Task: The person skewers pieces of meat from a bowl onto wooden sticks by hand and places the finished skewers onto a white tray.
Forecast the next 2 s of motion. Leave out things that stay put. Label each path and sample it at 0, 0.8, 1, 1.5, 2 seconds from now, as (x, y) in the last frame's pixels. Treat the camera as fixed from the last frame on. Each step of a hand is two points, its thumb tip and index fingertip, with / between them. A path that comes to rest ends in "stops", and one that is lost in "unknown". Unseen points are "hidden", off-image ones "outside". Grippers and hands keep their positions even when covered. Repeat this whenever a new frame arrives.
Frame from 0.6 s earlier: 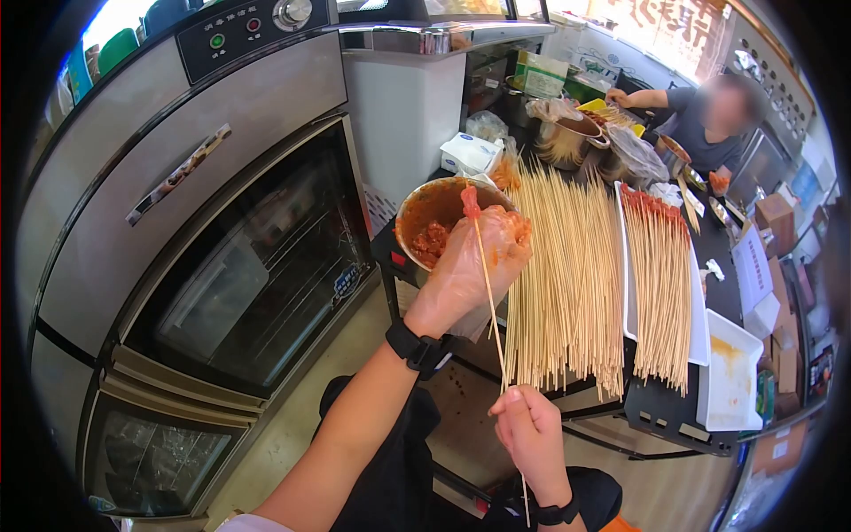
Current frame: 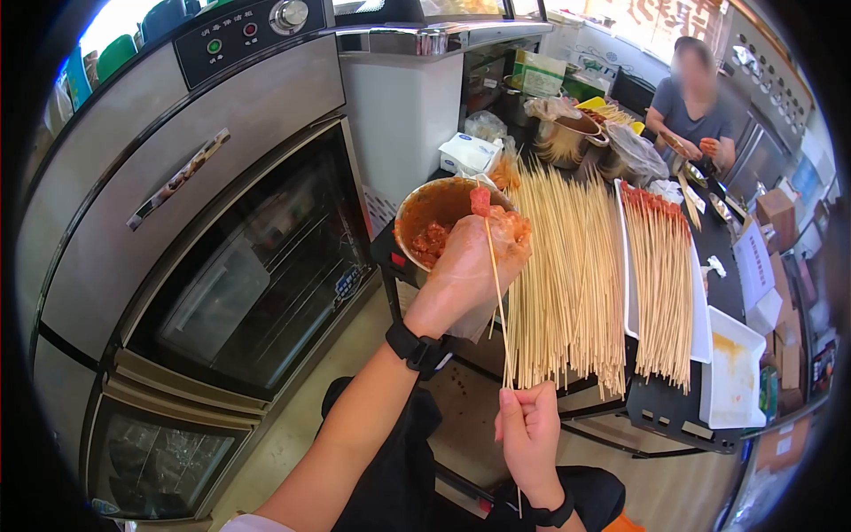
wooden skewer with red meat: (505, 348) (488, 351) (497, 347) (496, 351) (600, 324)
left hand: (524, 244)/(514, 239) (523, 244)/(514, 241) (524, 245)/(512, 243) (526, 243)/(514, 241) (517, 225)/(509, 229)
right hand: (503, 397)/(514, 404) (499, 397)/(487, 414) (503, 397)/(496, 405) (505, 400)/(503, 408) (590, 389)/(592, 355)

